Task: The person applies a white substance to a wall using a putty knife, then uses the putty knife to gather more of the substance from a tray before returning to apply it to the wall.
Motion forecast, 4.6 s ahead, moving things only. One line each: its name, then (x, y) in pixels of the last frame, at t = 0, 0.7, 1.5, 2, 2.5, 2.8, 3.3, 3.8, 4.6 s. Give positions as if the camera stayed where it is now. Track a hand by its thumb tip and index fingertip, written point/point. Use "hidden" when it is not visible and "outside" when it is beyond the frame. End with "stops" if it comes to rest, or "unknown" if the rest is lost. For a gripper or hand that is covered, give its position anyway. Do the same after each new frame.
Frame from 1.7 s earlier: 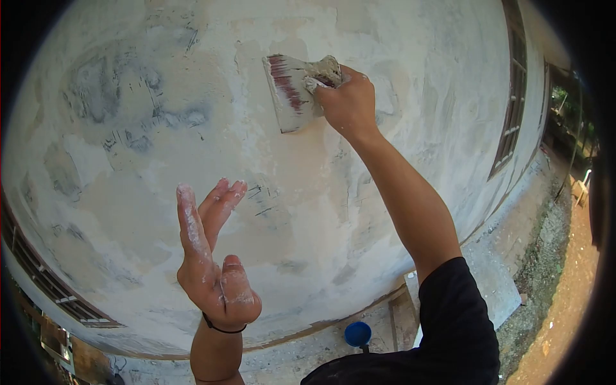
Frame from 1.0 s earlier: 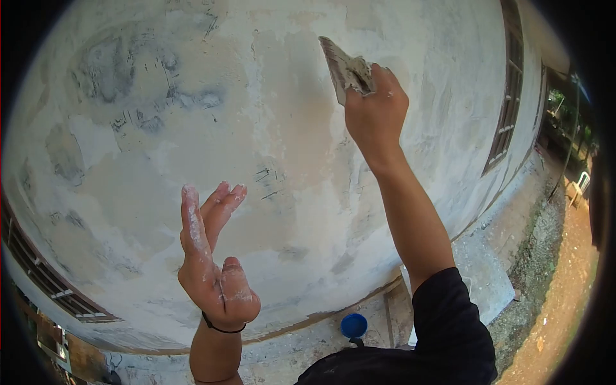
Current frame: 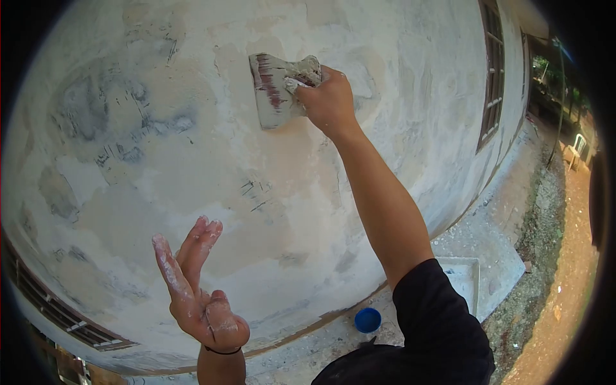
plaster-covered putty knife: (283, 87) (241, 54) (279, 107) (245, 53) (305, 208) (315, 252) (306, 223) (306, 222) (326, 224)
left hand: (219, 296)/(153, 229) (222, 277)/(176, 211) (244, 270)/(200, 207) (255, 243)/(199, 177) (250, 244)/(223, 198) (252, 275)/(235, 234) (252, 275)/(238, 233) (264, 262)/(249, 218) (266, 266)/(251, 219)
right hand: (296, 88)/(296, 79) (271, 59)/(258, 57) (304, 101)/(289, 94) (273, 51)/(259, 47) (311, 234)/(303, 225) (319, 265)/(315, 255) (323, 227)/(326, 215) (325, 224)/(326, 218) (326, 236)/(332, 222)

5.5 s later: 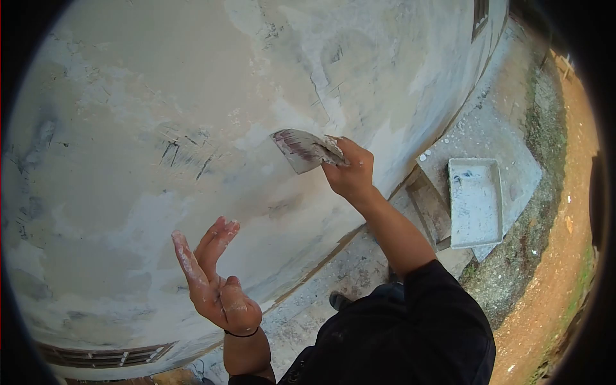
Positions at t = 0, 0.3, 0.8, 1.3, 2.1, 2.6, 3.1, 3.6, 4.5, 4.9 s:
plaster-covered putty knife: (307, 150) (309, 166) (275, 194) (291, 183) (339, 142) (243, 209) (317, 153) (229, 217) (231, 192) (207, 223)
left hand: (235, 282)/(174, 227) (246, 279)/(190, 222) (219, 297)/(163, 246) (231, 280)/(179, 232) (248, 261)/(200, 198) (220, 284)/(221, 244) (248, 276)/(199, 214) (207, 312)/(181, 264) (185, 337)/(137, 308) (182, 346)/(131, 314)
right hand: (320, 161)/(318, 143) (317, 184)/(315, 168) (289, 205)/(285, 188) (297, 206)/(295, 190) (344, 160)/(349, 147) (258, 227)/(253, 211) (320, 169)/(326, 153) (243, 229)/(240, 217) (231, 219)/(229, 215) (211, 247)/(209, 242)

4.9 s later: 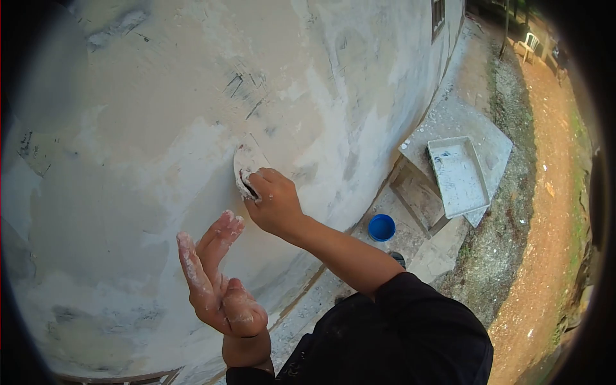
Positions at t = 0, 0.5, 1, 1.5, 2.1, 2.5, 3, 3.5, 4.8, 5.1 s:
plaster-covered putty knife: (248, 167) (299, 126) (281, 144) (319, 188) (486, 172) (458, 160) (460, 180) (454, 163) (453, 159) (448, 155)
left hand: (238, 288)/(175, 225) (267, 234)/(225, 167) (238, 261)/(209, 211) (239, 227)/(235, 185) (461, 158)/(464, 152) (449, 166)/(450, 161) (437, 159)/(434, 156) (435, 158)/(433, 155) (441, 156)/(439, 152) (440, 155)/(437, 149)
right hand: (249, 196)/(251, 186) (317, 127)/(316, 117) (284, 168)/(283, 162) (334, 195)/(333, 184) (491, 176)/(490, 173) (463, 168)/(459, 163) (465, 184)/(462, 181) (457, 167)/(454, 164) (458, 161)/(455, 158) (452, 153)/(452, 153)

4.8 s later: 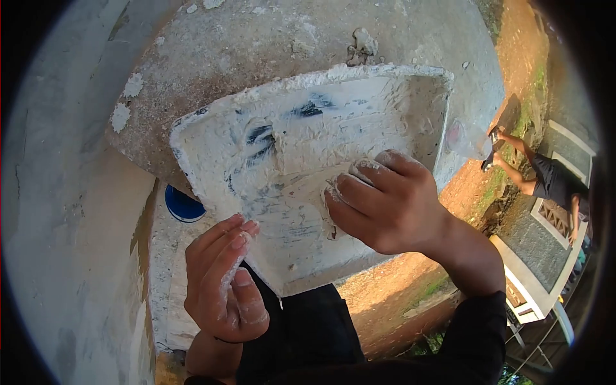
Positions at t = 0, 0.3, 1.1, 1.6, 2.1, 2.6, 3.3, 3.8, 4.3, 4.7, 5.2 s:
plaster-covered putty knife: (332, 193) (307, 181) (350, 153) (335, 185) (336, 183) (335, 173) (323, 140) (335, 166) (371, 154) (360, 143) (387, 195)
left hand: (242, 277)/(235, 228) (233, 272)/(221, 221) (233, 258)/(226, 221) (223, 260)/(216, 216) (228, 254)/(221, 209) (236, 261)/(232, 222) (240, 273)/(234, 232) (240, 269)/(243, 232) (239, 270)/(245, 235) (243, 270)/(250, 236) unknown
right hand: (353, 217)/(341, 201) (333, 176)/(335, 171) (383, 172)/(367, 149) (353, 225)/(346, 216) (350, 228)/(339, 212) (343, 214)/(335, 192) (363, 163)/(357, 157) (358, 206)/(357, 197) (398, 170)/(393, 145) (387, 140)/(385, 127) (407, 186)/(411, 170)

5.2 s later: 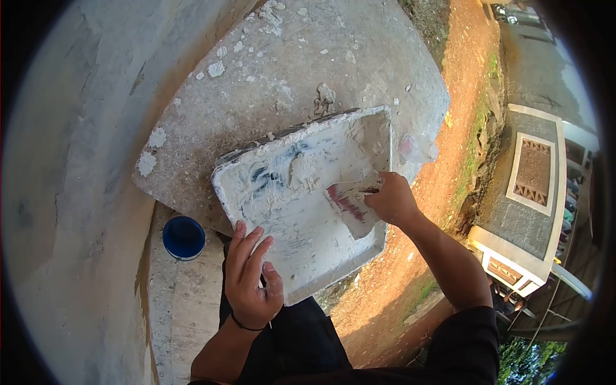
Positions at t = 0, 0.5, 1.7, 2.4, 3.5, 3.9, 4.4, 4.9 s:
plaster-covered putty knife: (356, 204) (319, 186) (388, 200) (356, 206) stops
small blue bucket: (183, 238) (183, 238) (184, 235) (191, 280) (250, 318) (244, 305) (248, 294) (241, 293)
right hand: (370, 195)/(371, 183) (322, 222)/(318, 205) (396, 219)/(394, 213) (370, 225)/(374, 212) (373, 222)/(374, 206) (366, 223)/(368, 208) stops

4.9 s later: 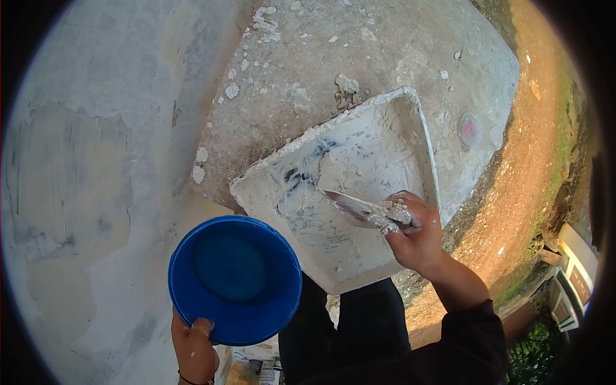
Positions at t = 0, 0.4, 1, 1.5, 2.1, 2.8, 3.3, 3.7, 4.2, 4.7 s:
plaster-covered putty knife: (368, 212) (366, 214) (376, 212) (374, 212) (331, 195) (309, 176) (314, 185) (323, 181) (327, 186) (323, 178)
small blue bucket: (235, 279) (232, 277) (238, 272) (225, 271) (258, 237) (269, 218) (261, 221) (249, 224) stops
left hand: (207, 325)/(200, 289) (205, 321)/(194, 285) (199, 318)/(190, 283) (203, 317)/(200, 293) (257, 257)/(253, 244) (271, 223)/(268, 212) (273, 214)/(275, 210) (265, 254)/(255, 242) (277, 252)/(259, 234) (277, 252)/(251, 235)
right hand: (386, 227)/(382, 212) (385, 229)/(380, 214) (395, 227)/(390, 211) (393, 229)/(386, 213) (350, 222)/(337, 210) (330, 206)/(316, 192) (334, 213)/(318, 202) (342, 213)/(328, 197) (341, 221)/(330, 206) (337, 217)/(326, 204)

